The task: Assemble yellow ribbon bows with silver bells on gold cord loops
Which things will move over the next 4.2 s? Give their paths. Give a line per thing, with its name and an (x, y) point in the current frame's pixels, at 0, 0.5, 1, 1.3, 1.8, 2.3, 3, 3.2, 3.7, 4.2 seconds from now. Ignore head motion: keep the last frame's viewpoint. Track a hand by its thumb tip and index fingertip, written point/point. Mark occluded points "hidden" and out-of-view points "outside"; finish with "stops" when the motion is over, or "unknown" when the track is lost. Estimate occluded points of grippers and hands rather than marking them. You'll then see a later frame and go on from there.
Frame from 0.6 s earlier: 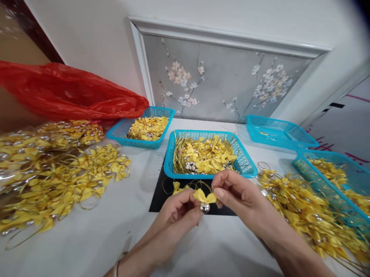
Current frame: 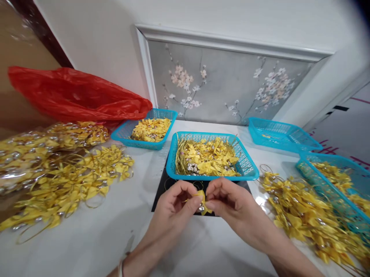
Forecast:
yellow ribbon bow with silver bell and gold loop: (201, 203) (207, 199) (202, 198) (204, 197) (203, 197) (203, 198) (203, 198) (203, 198) (204, 199) (206, 193)
left hand: (200, 195)/(198, 200) (205, 200)/(202, 209) (200, 196)/(195, 206) (199, 201)/(200, 200) (201, 198)/(203, 207) (202, 194)/(198, 208) (202, 196)/(200, 210) (203, 197)/(201, 210) (206, 198)/(202, 206) (200, 190)/(200, 199)
right hand: (206, 201)/(209, 202) (209, 189)/(210, 199) (209, 187)/(206, 195) (206, 190)/(206, 202) (206, 194)/(205, 204) (206, 187)/(205, 196) (203, 193)/(208, 200) (203, 191)/(207, 199) (211, 185)/(209, 186) (211, 186)/(213, 190)

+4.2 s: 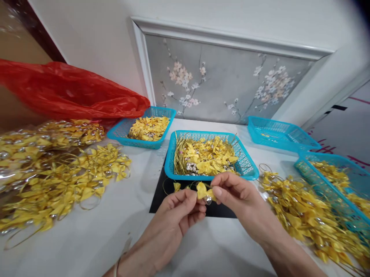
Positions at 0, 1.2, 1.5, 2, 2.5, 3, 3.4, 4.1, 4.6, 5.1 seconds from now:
yellow ribbon bow with silver bell and gold loop: (206, 194) (204, 198) (204, 200) (208, 201) (206, 205) (204, 206) (214, 220) (222, 215) (217, 212) (133, 212)
left hand: (199, 191)/(200, 200) (199, 191)/(201, 203) (202, 194)/(205, 205) (204, 202)/(204, 207) (204, 195)/(199, 209) (205, 198)/(201, 203) (208, 217)/(209, 227) (196, 220)/(225, 226) (201, 217)/(219, 224) (128, 214)/(124, 222)
right hand: (211, 187)/(213, 191) (210, 185)/(209, 185) (206, 187)/(204, 190) (206, 186)/(209, 197) (202, 191)/(208, 202) (207, 190)/(206, 197) (221, 187)/(209, 186) (237, 220)/(236, 226) (238, 209)/(232, 198) unknown

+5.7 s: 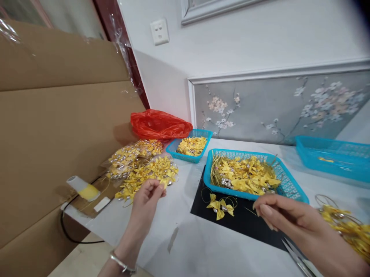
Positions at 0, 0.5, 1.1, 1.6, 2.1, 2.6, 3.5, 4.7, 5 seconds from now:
yellow ribbon bow with silver bell and gold loop: (164, 183) (222, 211) (230, 213) (235, 215) (238, 217) (238, 217) (235, 218) (168, 184) (180, 191)
left hand: (166, 184)/(162, 188) (214, 217)/(212, 224) (225, 216)/(224, 221) (238, 221)/(229, 205) (235, 223)/(240, 221) (233, 222)/(237, 221) (230, 213)/(236, 220) (166, 184)/(164, 188) (175, 190)/(175, 191)
right hand: (258, 205)/(254, 215) (229, 223)/(227, 219) (240, 218)/(237, 217) (244, 213)/(247, 217) (258, 239)/(241, 225) (247, 228)/(244, 223) (242, 212)/(241, 219) (234, 211)/(232, 215) (229, 214)/(228, 220)

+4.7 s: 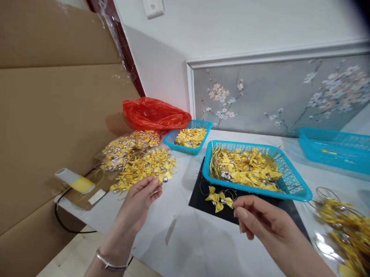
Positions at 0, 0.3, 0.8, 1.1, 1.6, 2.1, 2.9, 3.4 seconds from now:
yellow ribbon bow with silver bell and gold loop: (163, 178) (176, 185) (219, 218) (221, 222) (216, 209) (221, 211) (197, 206) hidden
left hand: (161, 178)/(159, 182) (171, 185)/(170, 185) (202, 200)/(213, 213) (222, 212)/(222, 229) (219, 198)/(216, 215) (222, 201)/(220, 217) (195, 197)/(194, 210) (164, 170)/(161, 165)
right hand: (235, 207)/(232, 211) (229, 210)/(227, 215) (224, 207)/(227, 228) (223, 210)/(232, 231) (221, 215)/(226, 233) (217, 218)/(225, 235) (225, 224)/(227, 234) (224, 235)/(221, 244)

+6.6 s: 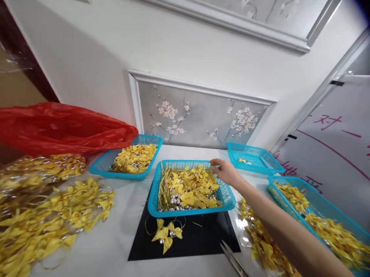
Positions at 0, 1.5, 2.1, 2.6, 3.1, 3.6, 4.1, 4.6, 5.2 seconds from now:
yellow ribbon bow with silver bell and gold loop: hidden (214, 192) (204, 233) (208, 248) (207, 249) (207, 240) (201, 235) (204, 243) (203, 241)
right hand: (208, 167)/(208, 163) (214, 183)/(217, 192) (217, 210)/(212, 226) (221, 229)/(210, 225) (221, 239)/(212, 230) (211, 239)/(210, 250) (214, 223)/(212, 218) (201, 231)/(205, 252) (205, 229)/(209, 247)

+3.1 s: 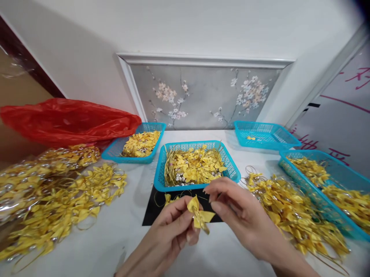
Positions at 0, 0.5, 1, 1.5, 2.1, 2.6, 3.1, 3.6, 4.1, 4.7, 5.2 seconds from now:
yellow ribbon bow with silver bell and gold loop: (199, 215) (200, 207) (196, 204) (199, 210) (198, 209) (201, 209) (201, 216) (199, 213) (201, 209) (199, 213) (191, 206)
left hand: (196, 209)/(201, 212) (198, 206)/(201, 213) (192, 200)/(192, 208) (197, 206)/(196, 222) (193, 208)/(194, 206) (194, 210)/(198, 212) (198, 205)/(200, 213) (197, 205)/(195, 222) (188, 200)/(193, 212) (192, 199)/(195, 211) (187, 198)/(186, 206)
right hand: (214, 207)/(204, 199) (205, 206)/(203, 216) (207, 193)/(207, 190) (196, 201)/(201, 218) (201, 199)/(204, 214) (202, 199)/(205, 214) (195, 201)/(199, 217) (196, 198)/(203, 215) (197, 194)/(207, 211) (195, 196)/(203, 214) (203, 188)/(210, 207)

